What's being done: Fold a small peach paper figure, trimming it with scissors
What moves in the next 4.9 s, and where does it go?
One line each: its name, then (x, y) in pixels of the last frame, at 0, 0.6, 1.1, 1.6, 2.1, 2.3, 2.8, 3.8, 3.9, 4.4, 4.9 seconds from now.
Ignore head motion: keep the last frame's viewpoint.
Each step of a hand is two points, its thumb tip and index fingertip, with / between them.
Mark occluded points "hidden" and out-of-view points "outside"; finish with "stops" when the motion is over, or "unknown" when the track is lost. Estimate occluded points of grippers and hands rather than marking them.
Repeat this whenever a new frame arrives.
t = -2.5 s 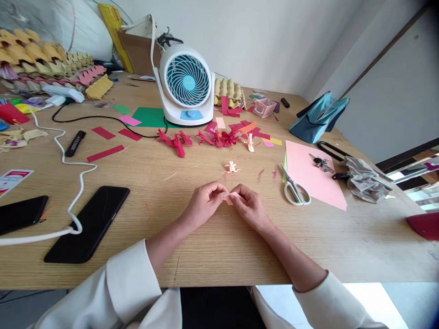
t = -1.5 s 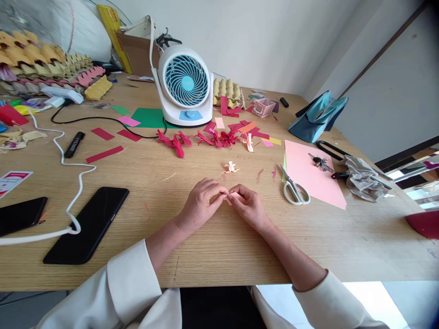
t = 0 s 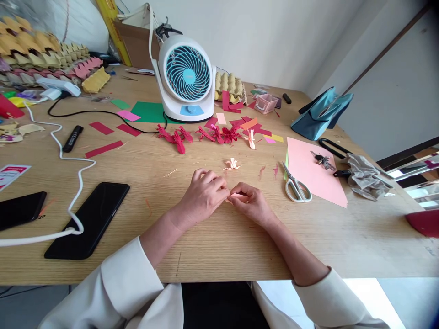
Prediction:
folded peach paper: (232, 196) (233, 198) (232, 194) (228, 196) (228, 196) (228, 195) (231, 186) (228, 188) stops
left hand: (227, 194)/(225, 197) (224, 197)/(227, 199) (224, 187)/(226, 191) (224, 188)/(224, 192) (226, 188)/(224, 195) (226, 188)/(224, 196) (230, 189)/(227, 191) (229, 184)/(225, 190) (230, 185)/(225, 192) (229, 184)/(222, 193) (228, 184)/(217, 185)
right hand: (229, 197)/(231, 198) (229, 199)/(230, 200) (233, 193)/(234, 196) (227, 194)/(230, 196) (226, 195)/(231, 199) (226, 194)/(230, 197) (232, 189)/(235, 196) (225, 197)/(230, 204) (225, 198)/(229, 204) (224, 198)/(229, 206) (232, 193)/(233, 186)

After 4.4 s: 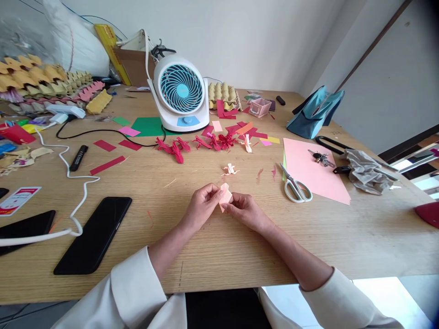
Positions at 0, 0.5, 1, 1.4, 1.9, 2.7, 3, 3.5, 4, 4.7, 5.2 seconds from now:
folded peach paper: (225, 196) (223, 194) (223, 190) (226, 193) (227, 195) (226, 207) (224, 208) (221, 211) (224, 206) (220, 209) (220, 208)
left hand: (226, 190)/(220, 199) (225, 190)/(215, 192) (226, 192)/(226, 190) (227, 195)/(224, 197) (226, 194)/(223, 200) (225, 197)/(228, 195) (228, 198)/(224, 198) (229, 198)/(224, 197) (230, 200)/(228, 189) (230, 203)/(226, 203) (231, 202)/(229, 201)
right hand: (222, 204)/(228, 212) (229, 199)/(230, 191) (227, 200)/(223, 194) (231, 193)/(233, 189) (230, 194)/(231, 194) (230, 196)/(231, 196) (230, 199)/(228, 195) (234, 204)/(223, 200) (233, 204)/(227, 206) stops

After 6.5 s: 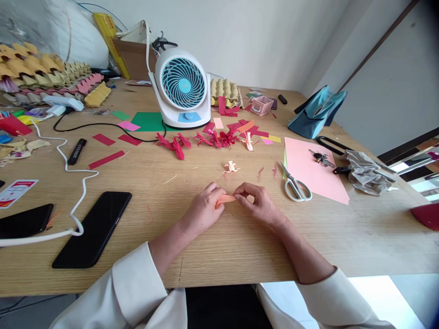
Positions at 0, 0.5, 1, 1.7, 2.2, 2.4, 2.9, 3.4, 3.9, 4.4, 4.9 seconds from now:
folded peach paper: (225, 200) (228, 201) (223, 197) (223, 198) (226, 196) (228, 198) (229, 197) (223, 199) (222, 201) (218, 192) (222, 195)
left hand: (217, 202)/(225, 200) (221, 203)/(224, 204) (225, 198)/(227, 200) (225, 198)/(229, 201) (219, 196)/(224, 199) (220, 198)/(222, 202) (225, 199)/(224, 203) (224, 197)/(229, 201) (227, 198)/(231, 202) (223, 187)/(227, 185) (228, 190)/(228, 192)
right hand: (236, 196)/(235, 199) (236, 200)/(237, 206) (233, 197)/(232, 196) (234, 194)/(230, 197) (236, 195)/(236, 199) (237, 197)/(235, 202) (241, 194)/(235, 196) (230, 195)/(231, 197) (234, 192)/(228, 194) stops

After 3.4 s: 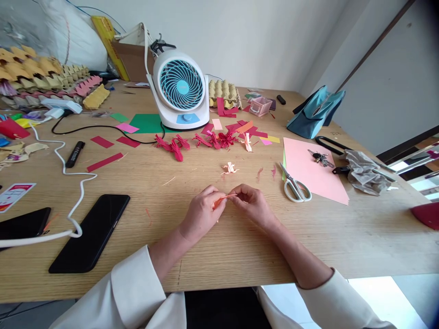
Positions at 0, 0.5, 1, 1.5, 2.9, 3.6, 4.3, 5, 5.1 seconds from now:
folded peach paper: (222, 201) (221, 203) (217, 193) (221, 197) (226, 207) (228, 205) (226, 195) stops
left hand: (223, 199)/(228, 202) (226, 200)/(230, 204) (222, 188)/(226, 186) (227, 192)/(227, 193) (228, 199)/(227, 201) (228, 199)/(230, 204) (226, 196)/(227, 198) stops

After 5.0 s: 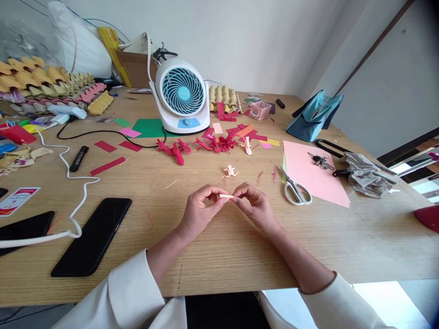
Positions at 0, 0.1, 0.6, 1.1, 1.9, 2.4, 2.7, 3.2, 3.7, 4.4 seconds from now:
right hand: (232, 199)/(234, 199) (233, 198)/(234, 199) (231, 201)/(231, 201) (234, 202)/(233, 206) (234, 203)/(232, 206) (235, 198)/(236, 201) (235, 198)/(234, 197) (233, 204)/(233, 207) (239, 197)/(240, 201) (238, 191)/(240, 186)

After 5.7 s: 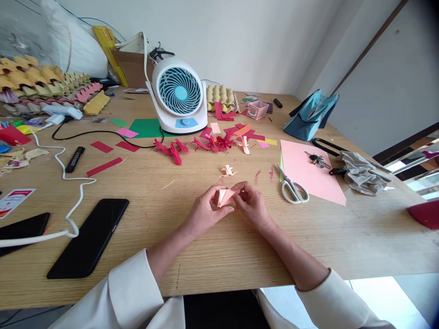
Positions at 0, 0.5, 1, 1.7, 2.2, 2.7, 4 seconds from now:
left hand: (232, 207)/(228, 191) (224, 199)/(217, 206) (223, 204)/(218, 211) (222, 207)/(219, 211) (224, 206)/(221, 210) (223, 208)/(224, 211) (231, 199)/(235, 203)
right hand: (233, 195)/(233, 193) (227, 196)/(231, 201) (228, 199)/(234, 202) (235, 192)/(235, 194) (226, 200)/(231, 202) (232, 195)/(233, 198) (233, 196)/(232, 198)

